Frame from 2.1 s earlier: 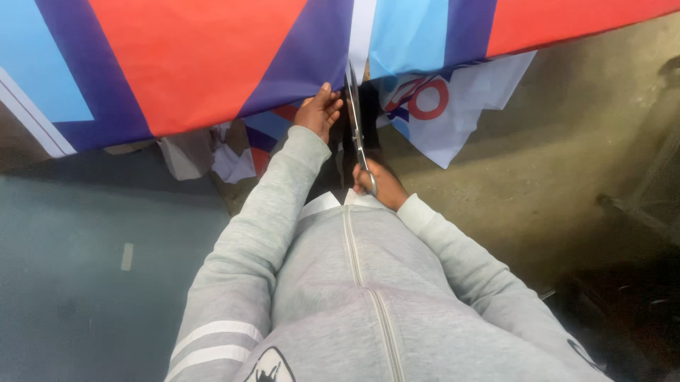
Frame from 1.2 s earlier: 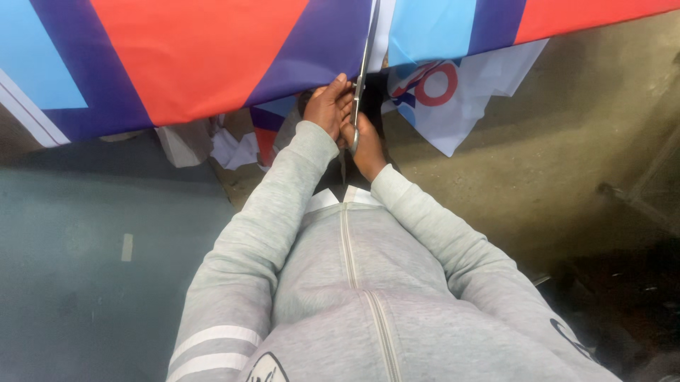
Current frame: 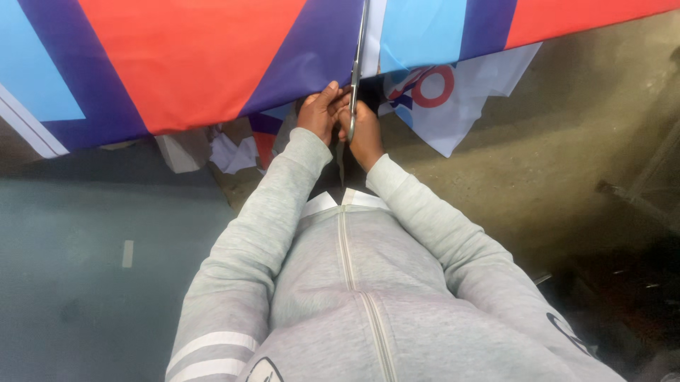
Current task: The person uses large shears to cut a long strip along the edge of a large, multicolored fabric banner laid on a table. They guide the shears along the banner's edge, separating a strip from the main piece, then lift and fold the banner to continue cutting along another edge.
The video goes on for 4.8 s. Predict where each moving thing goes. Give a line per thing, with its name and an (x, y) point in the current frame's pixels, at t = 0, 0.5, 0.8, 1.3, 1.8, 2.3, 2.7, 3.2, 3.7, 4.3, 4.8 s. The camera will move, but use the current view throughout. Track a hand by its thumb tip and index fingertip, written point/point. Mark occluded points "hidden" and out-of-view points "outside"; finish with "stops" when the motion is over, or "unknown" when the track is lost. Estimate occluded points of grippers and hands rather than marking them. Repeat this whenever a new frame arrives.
large metal shears: (356, 72) (357, 62) (360, 41) (361, 31) outside outside outside outside outside outside outside
multicolored fabric banner: (189, 51) (194, 48) (192, 46) (194, 42) (195, 41) (195, 36) (196, 29) (197, 23) (201, 16) (204, 13) outside
left hand: (339, 81)/(337, 91) (339, 81)/(336, 90) (337, 83)/(338, 93) (335, 81)/(340, 91) (333, 84)/(335, 90) (332, 86)/(336, 91) (332, 86)/(336, 91) (332, 87)/(337, 91) (332, 86)/(337, 92) (332, 88)/(336, 93) (325, 21)/(324, 21)
right hand: (339, 111)/(340, 117) (342, 103)/(341, 107) (345, 83)/(346, 90) (348, 71)/(350, 80) (351, 40)/(358, 50) (353, 3)/(360, 12) outside/(366, 6) outside outside outside outside

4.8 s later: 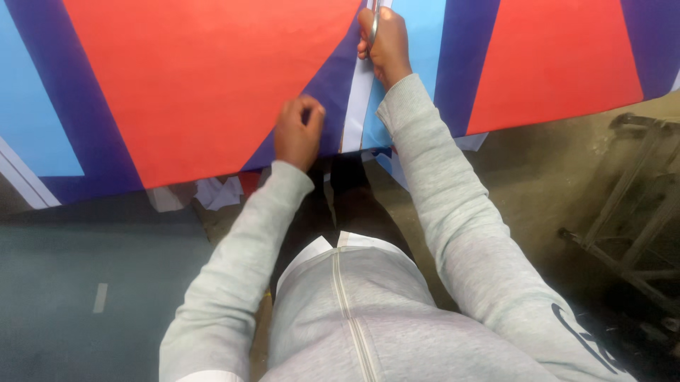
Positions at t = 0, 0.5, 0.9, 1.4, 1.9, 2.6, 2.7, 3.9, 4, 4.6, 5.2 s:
large metal shears: (375, 13) outside outside outside outside outside outside outside outside outside outside
left hand: (319, 109)/(318, 109) (269, 32)/(232, 8) (270, 36)/(235, 12) (271, 38)/(238, 15) stops
right hand: (363, 24)/(369, 30) outside outside outside outside outside outside outside outside outside outside

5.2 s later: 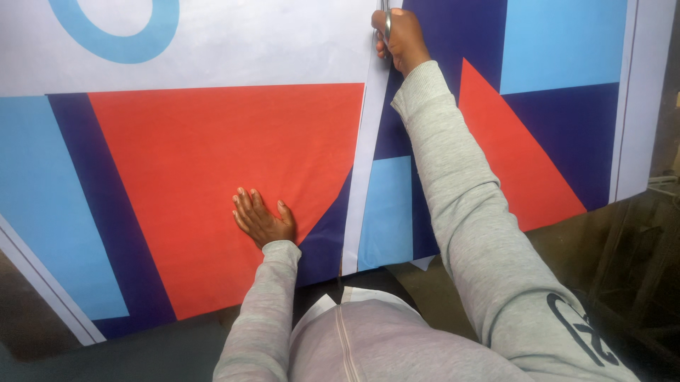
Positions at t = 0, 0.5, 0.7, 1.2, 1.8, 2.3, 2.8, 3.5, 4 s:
large metal shears: (387, 13) (390, 3) outside (392, 2) (387, 196) (377, 297) (371, 302) (360, 291) (355, 282)
long white fabric strip: (368, 134) (368, 134) (368, 134) (368, 134) (368, 134) (368, 134) (368, 134) (348, 216) (343, 218)
left hand: (278, 202)/(253, 191) (279, 203)/(253, 191) (279, 202)/(253, 190) (280, 202)/(254, 190) (282, 202)/(255, 192) (294, 208)/(272, 196) (353, 281)/(337, 264) (345, 271)/(345, 268) (340, 272)/(341, 270)
right hand: (374, 22)/(383, 27) (378, 12)/(385, 16) (378, 14)/(387, 16) (380, 11)/(390, 13) (381, 233)/(378, 234) (379, 335)/(377, 332) (369, 337)/(370, 334) (352, 323)/(353, 319) (344, 312)/(346, 313)

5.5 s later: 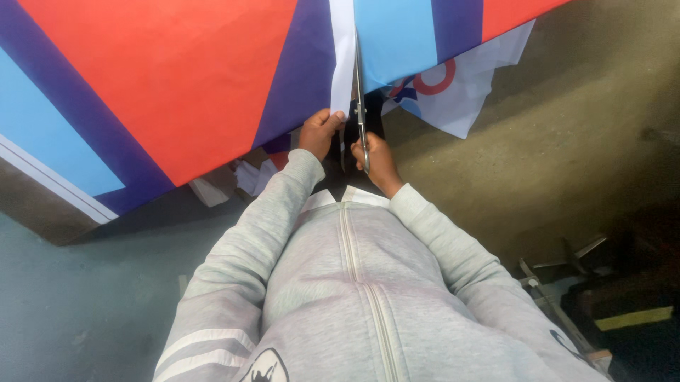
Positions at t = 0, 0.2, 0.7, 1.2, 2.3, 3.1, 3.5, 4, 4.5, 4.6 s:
large metal shears: (360, 108) (359, 91) (358, 88) (359, 65) (352, 13) outside outside outside outside outside
long white fabric strip: (344, 57) (344, 58) (342, 52) (341, 49) (335, 37) (332, 26) (331, 20) (331, 1) outside outside
right hand: (352, 145)/(356, 149) (350, 130)/(353, 134) (350, 125)/(354, 130) (348, 104)/(353, 111) (341, 56)/(345, 64) (344, 30)/(346, 34) (343, 17)/(346, 24) outside outside outside

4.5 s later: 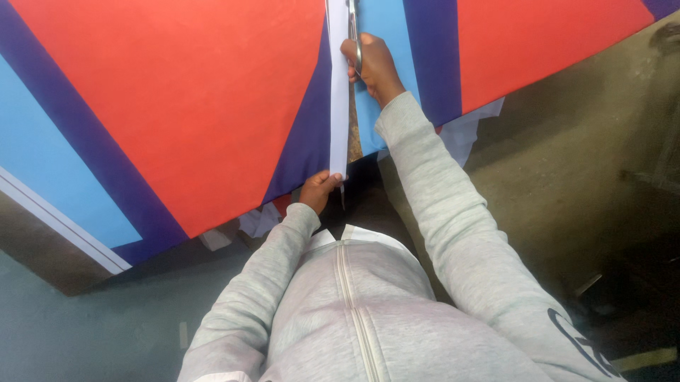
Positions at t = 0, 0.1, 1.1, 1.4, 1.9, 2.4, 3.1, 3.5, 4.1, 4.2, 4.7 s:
large metal shears: (354, 21) (356, 14) outside outside outside outside outside outside outside outside outside
long white fabric strip: (339, 87) (340, 86) (340, 70) (342, 62) (342, 41) (336, 7) outside outside outside outside outside
left hand: (339, 175)/(343, 177) (339, 176)/(344, 177) (339, 175)/(346, 177) (340, 146)/(342, 149) (339, 38)/(335, 50) (333, 32)/(335, 39) (332, 33)/(334, 39) (331, 35)/(334, 41) (331, 36)/(333, 42) (332, 36)/(334, 43) (332, 30)/(323, 35)
right hand: (344, 50)/(353, 56) (346, 45)/(356, 48) (344, 11)/(357, 13) (343, 11)/(355, 12) (344, 8)/(353, 15) outside outside outside outside outside outside

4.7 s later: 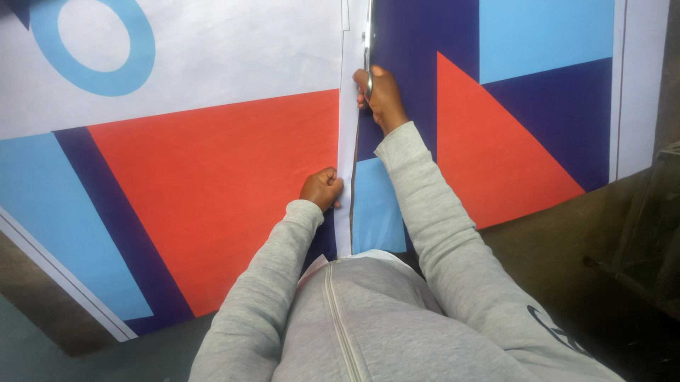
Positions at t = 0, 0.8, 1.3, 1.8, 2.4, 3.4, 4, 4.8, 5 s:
large metal shears: (368, 41) (373, 10) (371, 7) (373, 1) outside (386, 151) (394, 246) (318, 307) (307, 309)
multicolored fabric banner: (223, 179) (223, 179) (223, 179) (223, 179) (223, 179) (224, 192) (222, 209) (224, 259) (224, 259)
long white fabric strip: (347, 129) (349, 122) (348, 116) (347, 112) (349, 112) (350, 157) (338, 224) (312, 249) (312, 249)
left hand: (340, 181)/(333, 188) (341, 182)/(332, 188) (341, 182)/(332, 189) (341, 183)/(332, 190) (341, 184)/(332, 191) (346, 193)/(347, 194) (340, 281)/(340, 269) (264, 321)/(267, 317) (264, 324)/(265, 319)
right hand: (357, 78)/(364, 83) (360, 39)/(367, 44) (360, 36)/(369, 41) (361, 13)/(368, 18) outside/(367, 1) (381, 186)/(384, 189) (385, 271)/(389, 274) (321, 330)/(324, 327) (317, 334)/(319, 331)

